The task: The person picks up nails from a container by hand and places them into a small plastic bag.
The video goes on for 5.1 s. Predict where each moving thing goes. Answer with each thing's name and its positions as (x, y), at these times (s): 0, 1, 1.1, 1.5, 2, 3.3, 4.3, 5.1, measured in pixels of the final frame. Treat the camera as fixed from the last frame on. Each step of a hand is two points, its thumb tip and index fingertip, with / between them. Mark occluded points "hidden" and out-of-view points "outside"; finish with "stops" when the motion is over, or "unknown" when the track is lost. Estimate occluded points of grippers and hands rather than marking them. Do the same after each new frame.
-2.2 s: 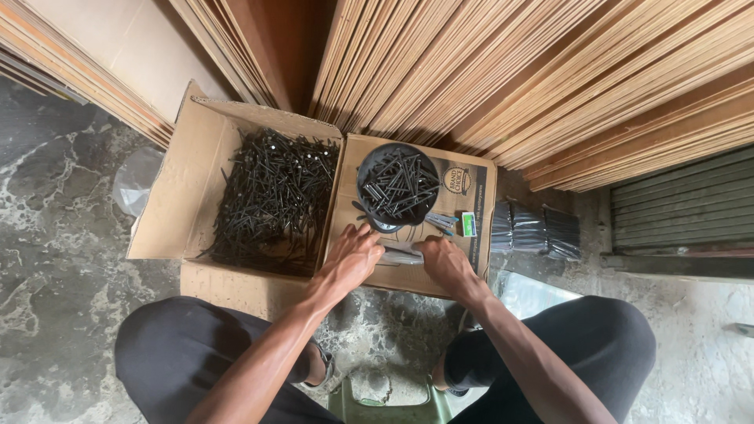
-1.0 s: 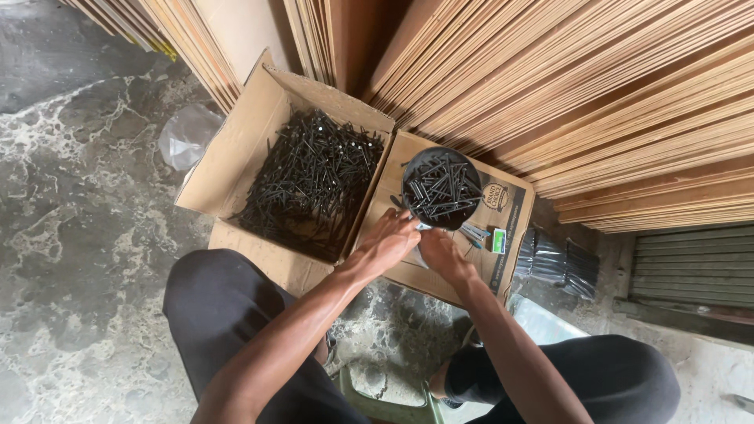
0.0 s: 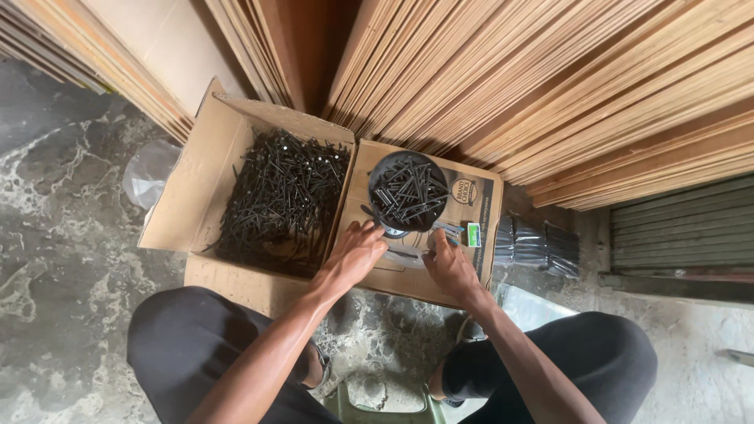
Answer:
small bunch of black nails: hidden hidden hidden (430, 181) (418, 190) (429, 240) (425, 241) (397, 249)
left hand: (371, 251)/(373, 258) (375, 249)/(370, 256) (377, 251)/(372, 258) (381, 253)/(376, 260) (381, 246)/(377, 259) (381, 265)/(384, 261) (378, 255)/(382, 256) (376, 248)/(380, 254)
right hand: (424, 262)/(429, 248) (390, 214)/(394, 205) (392, 211)/(394, 205) (425, 181)/(426, 182) (413, 193)/(423, 192) (429, 239)/(433, 238) (424, 246)/(425, 241) (412, 257)/(407, 257)

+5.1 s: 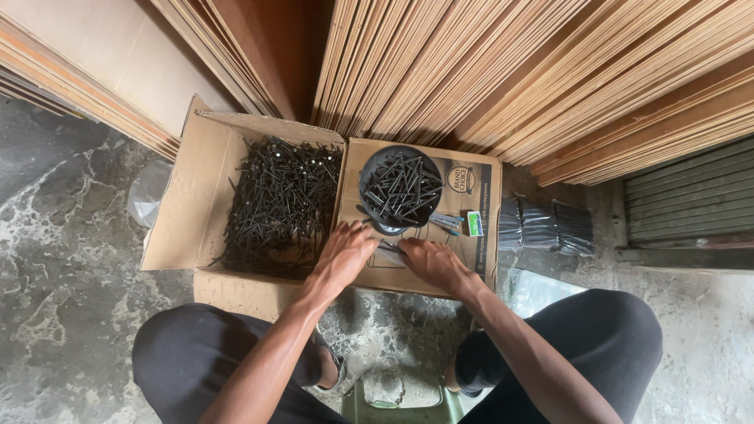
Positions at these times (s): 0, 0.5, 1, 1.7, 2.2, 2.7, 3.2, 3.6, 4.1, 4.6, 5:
small bunch of black nails: hidden hidden hidden hidden hidden (421, 185) (441, 177) (424, 183) (431, 184) (425, 233) (403, 244)
right hand: (406, 254)/(400, 254) (401, 260)/(399, 260) (402, 254)/(391, 251) (426, 250)/(407, 256) (429, 256)/(417, 263) (414, 189)/(424, 191) (433, 183)/(438, 184) (428, 195)/(426, 195) (439, 195)/(432, 193) (424, 238)/(421, 231) (400, 248)/(396, 239)

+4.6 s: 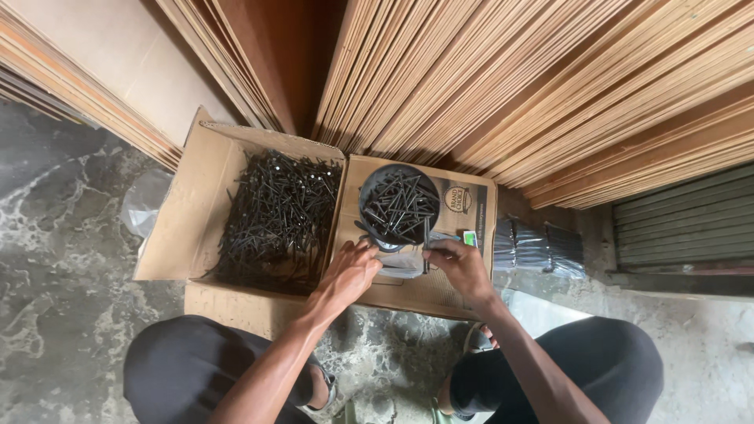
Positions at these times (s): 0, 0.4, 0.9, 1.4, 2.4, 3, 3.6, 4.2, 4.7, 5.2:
small bunch of black nails: (426, 250) (404, 260) (393, 260) (391, 263) hidden hidden hidden hidden hidden hidden
small bunch of black nails: hidden hidden hidden hidden hidden hidden hidden hidden (417, 194) (430, 205)
left hand: (364, 274)/(365, 279) (367, 271)/(368, 276) (364, 260)/(369, 263) (366, 259)/(373, 262) (370, 267)/(376, 273) (373, 273)/(368, 280) (373, 272)/(368, 278) (372, 273)/(367, 281) (371, 277)/(366, 285) (376, 268)/(373, 274)
right hand: (425, 255)/(422, 248) (400, 264)/(397, 256) (413, 270)/(406, 266) (415, 275)/(406, 274) (430, 270)/(418, 281) (415, 218)/(413, 213) (421, 201)/(413, 200) (408, 201)/(399, 202) (409, 198)/(411, 194) (423, 210)/(424, 203)

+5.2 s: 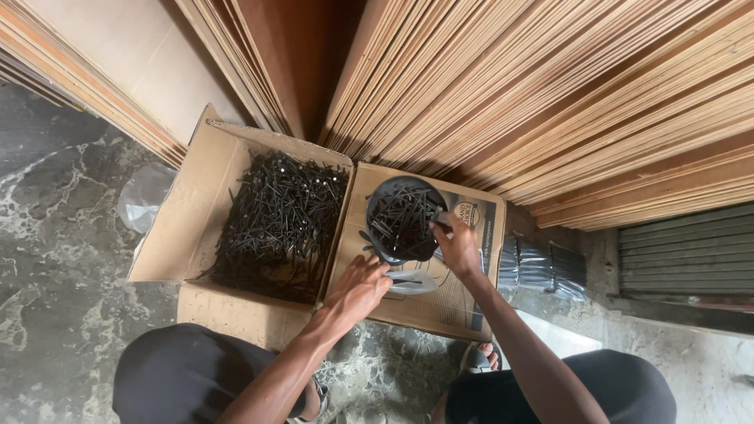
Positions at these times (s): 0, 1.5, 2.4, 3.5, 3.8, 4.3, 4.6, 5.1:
small clear plastic bag: (411, 283) (395, 284) (401, 283) (410, 288) (406, 286) (409, 286) (411, 290) (404, 287)
small bunch of black nails: (439, 224) (396, 279) hidden hidden hidden hidden hidden hidden
small bunch of black nails: hidden hidden hidden hidden hidden (447, 209) (421, 219) (419, 224)
right hand: (432, 228)/(433, 221) (419, 287)/(411, 287) (427, 281)/(416, 281) (406, 241)/(409, 243) (396, 230)/(410, 236) (437, 203)/(438, 206) (408, 222)/(420, 225) (394, 236)/(407, 242)

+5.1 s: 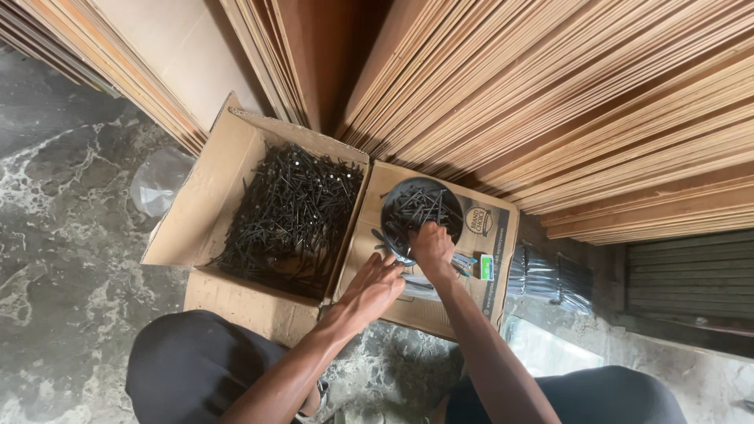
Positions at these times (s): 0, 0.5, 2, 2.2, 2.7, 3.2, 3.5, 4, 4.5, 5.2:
small bunch of black nails: (436, 225) (432, 230) (435, 261) (433, 271) (413, 281) (417, 287) hidden hidden hidden hidden
right hand: (409, 236)/(421, 243) (424, 228)/(427, 235) (431, 267)/(427, 260) (430, 284)/(428, 276) (440, 292)/(430, 292) (448, 290)/(439, 294) (448, 267)/(443, 269) (424, 242)/(415, 239) (445, 224)/(433, 224) (434, 218)/(433, 219)

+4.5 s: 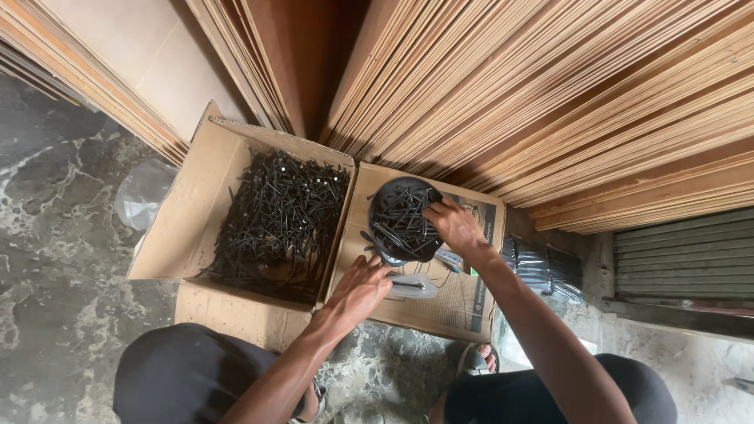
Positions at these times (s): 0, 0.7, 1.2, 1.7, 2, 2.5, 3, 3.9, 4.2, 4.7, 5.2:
small bunch of black nails: hidden hidden (430, 268) (401, 273) (404, 285) hidden hidden hidden hidden hidden hidden
left hand: (374, 292)/(372, 300) (382, 285)/(381, 289) (380, 289)/(384, 295) (382, 281)/(391, 286) (380, 282)/(387, 284) (389, 283)/(388, 291) (385, 292)/(376, 299) stops
right hand: (432, 221)/(420, 221) (421, 216)/(420, 216) (432, 276)/(426, 270) (417, 286)/(405, 287) (429, 284)/(416, 285) (434, 290)/(421, 296) (415, 258)/(415, 258) (404, 246)/(402, 243) stops

